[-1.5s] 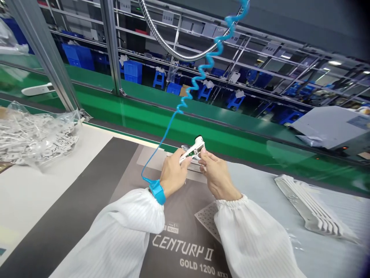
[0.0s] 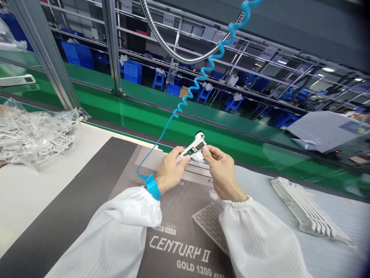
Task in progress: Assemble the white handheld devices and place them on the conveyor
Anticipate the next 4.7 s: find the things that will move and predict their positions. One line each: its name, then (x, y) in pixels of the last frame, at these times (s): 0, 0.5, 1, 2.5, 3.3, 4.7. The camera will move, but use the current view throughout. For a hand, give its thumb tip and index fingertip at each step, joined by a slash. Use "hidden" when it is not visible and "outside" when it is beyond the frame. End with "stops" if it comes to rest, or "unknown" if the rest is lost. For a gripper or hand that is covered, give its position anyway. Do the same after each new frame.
white handheld device with screen: (193, 148) (197, 149) (192, 156) (200, 162) (195, 168) (197, 156)
left hand: (189, 157)/(188, 158) (189, 159)/(190, 159) (190, 161)/(190, 166) (211, 170)/(206, 170) (208, 171)/(203, 174) (197, 167)/(197, 164)
right hand: (201, 145)/(201, 149) (199, 149)/(201, 157) (198, 146)/(198, 149) (209, 160)/(204, 161) (204, 160)/(201, 162) (203, 161)/(202, 162)

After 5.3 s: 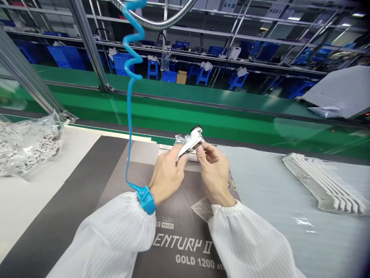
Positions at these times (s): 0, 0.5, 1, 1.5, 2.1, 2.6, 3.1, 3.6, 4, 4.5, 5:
white handheld device with screen: (190, 143) (192, 144) (197, 148) (181, 144) (188, 148) (188, 149) (193, 149) (187, 149) (186, 150) (188, 151) (173, 144)
left hand: (186, 156)/(190, 150) (186, 157)/(190, 149) (184, 161)/(192, 148) (181, 158)/(185, 153) (189, 162)/(193, 158) (186, 162)/(192, 154) (187, 162)/(193, 150) (186, 159)/(188, 148) (185, 159)/(183, 149) (186, 162)/(187, 151) (174, 154)/(176, 150)
right hand: (198, 146)/(198, 146) (200, 145)/(198, 145) (195, 150)/(196, 148) (196, 146)/(197, 157) (198, 145)/(196, 149) (199, 147)/(198, 160) (199, 147)/(195, 155) (201, 145)/(198, 155) (198, 143)/(193, 152) (200, 145)/(198, 156) (203, 146)/(200, 153)

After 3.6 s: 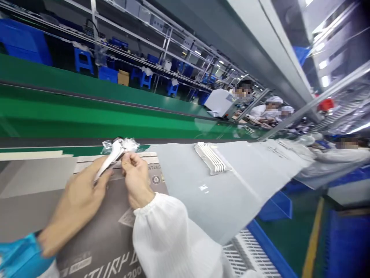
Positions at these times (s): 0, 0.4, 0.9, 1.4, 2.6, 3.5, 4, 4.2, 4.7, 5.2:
white handheld device with screen: (111, 157) (121, 157) (117, 158) (74, 155) (27, 157) outside (70, 160) (109, 170) (124, 166) (83, 170)
white plastic cover shell: hidden hidden hidden hidden hidden (90, 196) (109, 176) (119, 177) hidden hidden
left hand: (111, 169)/(116, 155) (109, 169)/(111, 157) (112, 172)/(115, 159) (98, 166)/(103, 160) (86, 162)/(90, 161) (58, 140)/(81, 151) (98, 163)/(100, 156) (109, 176)/(112, 165) (131, 176)/(132, 164) (113, 166)/(107, 150)
right hand: (122, 151)/(124, 161) (120, 149)/(120, 159) (122, 151)/(125, 162) (127, 151)/(128, 158) (202, 159)/(202, 160) (105, 183)/(104, 183) (112, 181)/(115, 163) (117, 178)/(122, 155) (144, 147)/(130, 151) (120, 152)/(113, 154)

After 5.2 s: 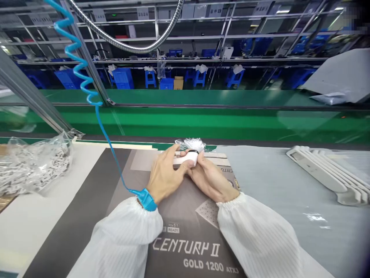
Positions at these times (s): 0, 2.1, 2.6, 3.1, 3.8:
white handheld device with screen: (187, 159) (96, 118) stops
clear bag of small white parts: (35, 164) (35, 156) (56, 162) (80, 163) (83, 160)
left hand: (188, 160)/(182, 147) outside (0, 128)/(0, 137) (80, 132)/(73, 124) (159, 154)/(159, 151)

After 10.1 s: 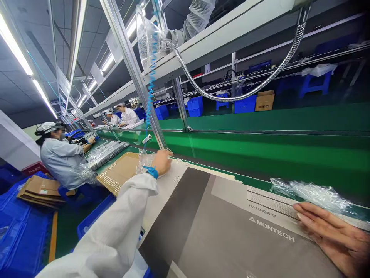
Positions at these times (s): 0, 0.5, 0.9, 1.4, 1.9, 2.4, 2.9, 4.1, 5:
clear bag of small white parts: (146, 161) (153, 164) (153, 164) (154, 162) (159, 167) stops
white handheld device with screen: hidden hidden hidden hidden hidden hidden hidden (287, 148) (289, 211)
left hand: (172, 159)/(170, 154) (187, 162)/(182, 158) (193, 164)/(188, 161) (170, 166)/(168, 162) (175, 173)/(172, 171) (179, 197)/(176, 190) (203, 184)/(197, 180) (252, 185)/(254, 181) (289, 215)/(293, 214)

